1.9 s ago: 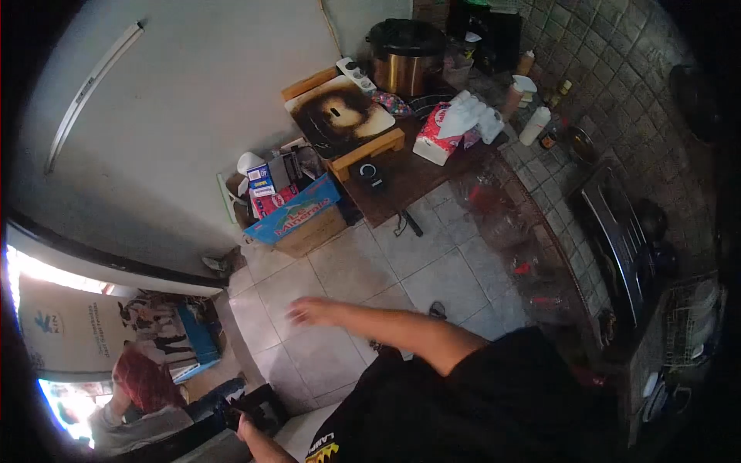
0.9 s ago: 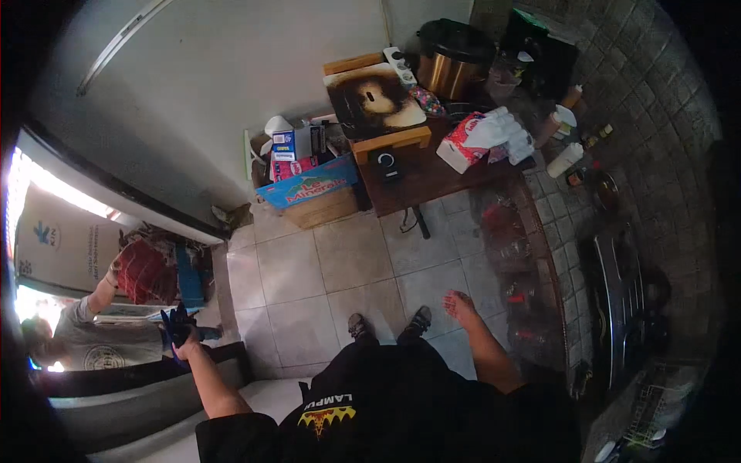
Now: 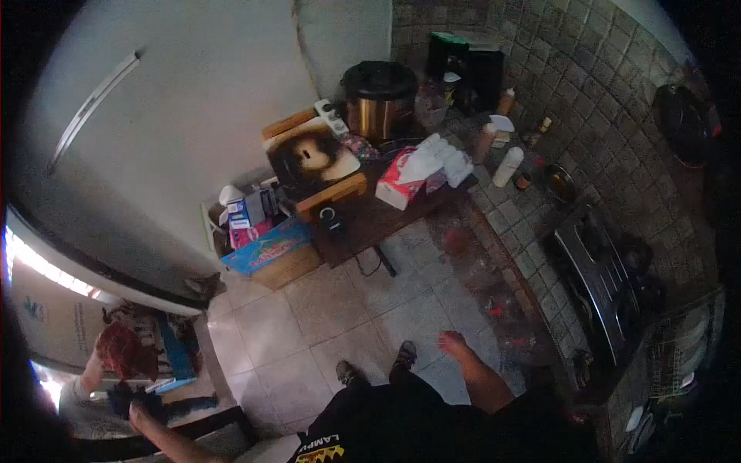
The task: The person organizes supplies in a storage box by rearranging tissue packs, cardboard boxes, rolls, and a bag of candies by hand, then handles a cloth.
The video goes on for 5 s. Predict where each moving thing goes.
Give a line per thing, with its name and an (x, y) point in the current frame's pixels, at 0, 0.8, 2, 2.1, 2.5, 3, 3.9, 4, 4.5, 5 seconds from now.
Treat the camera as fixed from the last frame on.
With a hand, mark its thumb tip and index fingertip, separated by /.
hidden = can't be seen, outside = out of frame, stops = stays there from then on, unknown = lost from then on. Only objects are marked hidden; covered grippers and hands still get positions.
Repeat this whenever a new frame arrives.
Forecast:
dark blue folded cloth bundle: (125, 400) (145, 407) (141, 312) (144, 319) (156, 181) (466, 139) (501, 209) (498, 216) (500, 193) (504, 202)
left hand: (150, 380)/(140, 372) (187, 401)/(157, 404) (171, 248)/(150, 242) (170, 262)/(149, 256) (188, 168)/(177, 172) (474, 140)/(464, 136) (472, 199)/(464, 193) (461, 206)/(451, 200) (451, 212)/(437, 209) (454, 215)/(443, 213)
right hand: (442, 335)/(441, 336) (490, 336)/(488, 339) (473, 254)/(470, 258) (479, 254)/(476, 256) (485, 194)/(482, 199) (478, 125)/(458, 139) (512, 206)/(499, 206) (510, 218)/(498, 217) (501, 186)/(492, 189) (520, 212)/(534, 207)

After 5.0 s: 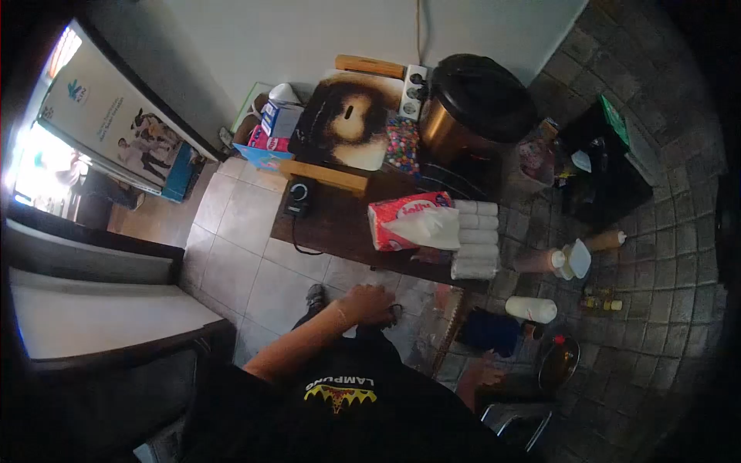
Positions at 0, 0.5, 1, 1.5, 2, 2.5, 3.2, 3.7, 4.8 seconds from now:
blue Hannochs light bulb box: (279, 119) (279, 119) (279, 119) (279, 119) (285, 114) (269, 180) (270, 143) (291, 108) (274, 138)
sealed pink Jolly tissue pack: (269, 141) (269, 141) (269, 141) (269, 141) (269, 141) (274, 148) (261, 118) (227, 118) (214, 119)
left hand: (390, 315)/(389, 299) (241, 295)/(243, 281) (187, 241)/(189, 232) (215, 158)/(218, 153) (253, 143)/(252, 136) (263, 142)/(264, 143) (254, 126)/(253, 109) (217, 128)/(213, 113) (204, 128)/(199, 117)
right hand: (490, 356)/(504, 367) (318, 319)/(323, 315) (220, 232)/(226, 233) (277, 129)/(275, 136) (292, 106)/(289, 117) (278, 191)/(278, 191) (259, 145)/(288, 141) (276, 114)/(301, 103) (278, 142)/(268, 123)

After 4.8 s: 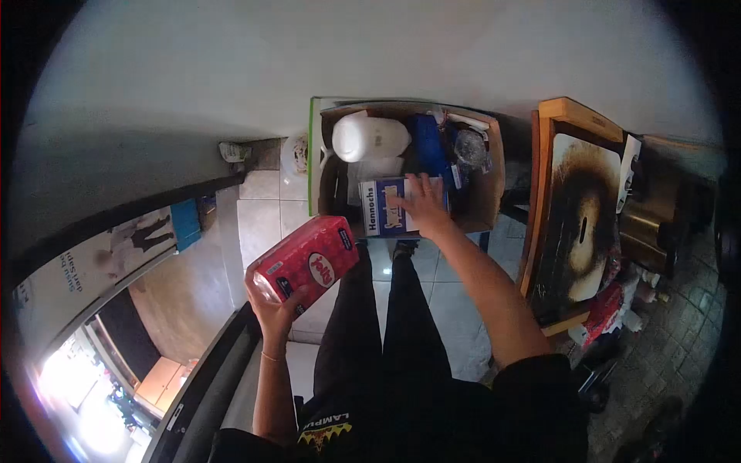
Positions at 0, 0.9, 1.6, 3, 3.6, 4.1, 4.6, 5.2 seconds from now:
sealed pink Jolly tissue pack: (306, 263) (314, 273) hidden (347, 260) (359, 266) (351, 267) (343, 292) (336, 284)
white plastic jug: (369, 138) (373, 145) (418, 125) (393, 125) stops
flat grey-white packet: (370, 172) (370, 172) (370, 172) (356, 189) (341, 203) (324, 200) (325, 182) (325, 182)
left hand: (298, 289)/(258, 264) (311, 300)/(265, 273) unknown
right hand: (417, 217)/(391, 194) (355, 179)/(354, 146) (405, 141)/(430, 109) (349, 169)/(341, 165) (346, 185)/(342, 186) (331, 184)/(319, 186) (365, 197)/(365, 167) (377, 204)/(382, 171)

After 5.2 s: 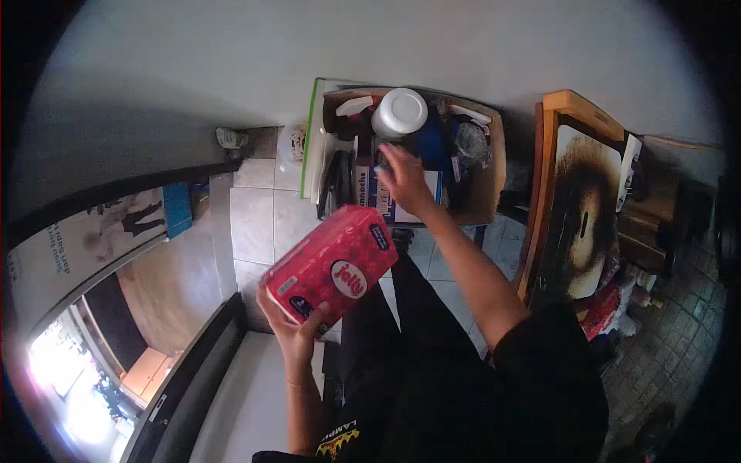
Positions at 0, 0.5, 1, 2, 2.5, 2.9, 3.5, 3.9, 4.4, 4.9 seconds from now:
blue Hannochs light bulb box: (399, 194) (377, 173) (402, 204) (396, 202) (397, 201) (393, 197) (399, 201) stops
sealed pink Jolly tissue pack: (331, 266) (432, 193) (404, 154) stops
opened Jolly pack with tissue sticking out: (600, 313) (600, 313) (600, 313) (600, 313) (600, 313) (600, 313) (600, 313) (614, 347) (605, 344) (631, 378)
left hand: (326, 305)/(272, 273) (408, 201)/(379, 163) (412, 225)/(401, 198) (412, 230)/(401, 195) (411, 227)/(403, 195) (401, 232)/(400, 211) (382, 297)/(386, 275) (480, 362)/(477, 346) (418, 365)/(412, 348) (411, 359)/(404, 342)
right hand: (376, 189)/(383, 155) (442, 228)/(472, 161) (417, 176)/(405, 128) (381, 172)/(378, 150) (371, 154)/(410, 142) (384, 159)/(417, 148) (507, 363)/(518, 350) (590, 320)/(598, 340) (595, 335)/(594, 339) (612, 395)/(613, 374)

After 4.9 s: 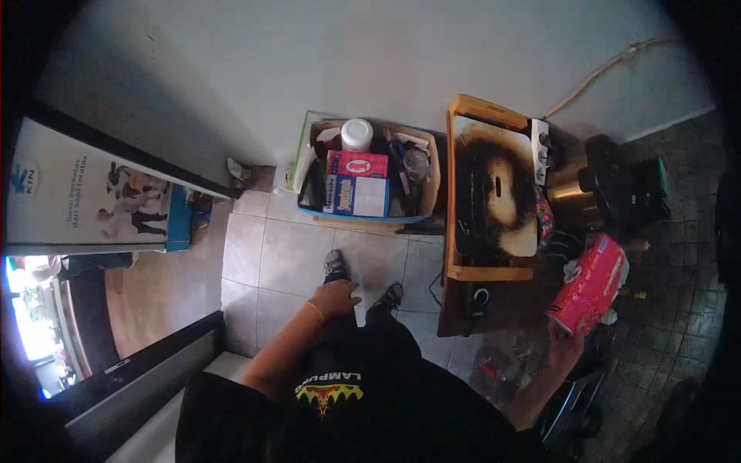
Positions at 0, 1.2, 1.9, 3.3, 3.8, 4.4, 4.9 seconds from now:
opened Jolly pack with tissue sticking out: (588, 285) (408, 185) (419, 188) (408, 186) stops
plastic pack of white rolls: (581, 283) (581, 283) (581, 283) (581, 283) (581, 283) (579, 282) (612, 293)
left hand: (357, 299)/(353, 288) (292, 289)/(285, 280) (314, 273)/(310, 266) (416, 372)/(416, 364) (557, 336)/(555, 330) (572, 293)/(570, 296) (616, 290)/(614, 290)
right hand: (581, 323)/(578, 312) (391, 208)/(413, 198) (390, 167)/(403, 158) (456, 393)/(455, 388) (465, 418)/(463, 414) (521, 379)/(520, 375) (569, 355)/(566, 349)

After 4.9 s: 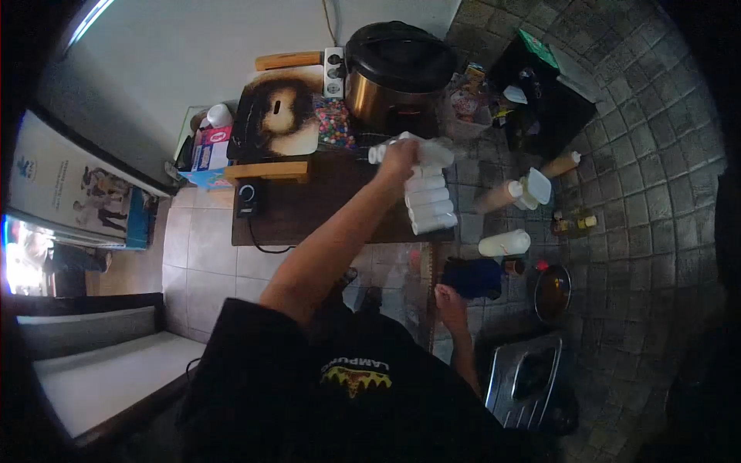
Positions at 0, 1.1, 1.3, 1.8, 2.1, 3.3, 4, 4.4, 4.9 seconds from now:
plastic pack of white rolls: (411, 152) (155, 327) (132, 315) (130, 219) (149, 181) (200, 144) (197, 131) (190, 141) (195, 138)
left hand: (416, 146)/(420, 151) (129, 325)/(137, 326) (117, 316)/(122, 320) (118, 229)/(119, 237) (134, 188)/(136, 192) (194, 143)/(191, 143) (184, 130)/(183, 131) (181, 146)/(178, 149) (180, 149)/(179, 150)
right hand: (437, 292)/(438, 287) (182, 313)/(183, 321) (155, 303)/(155, 312) (145, 220)/(148, 222) (158, 187)/(166, 185) (207, 151)/(217, 154) (210, 143)/(217, 143) (208, 155)/(203, 165) (207, 154)/(206, 161)

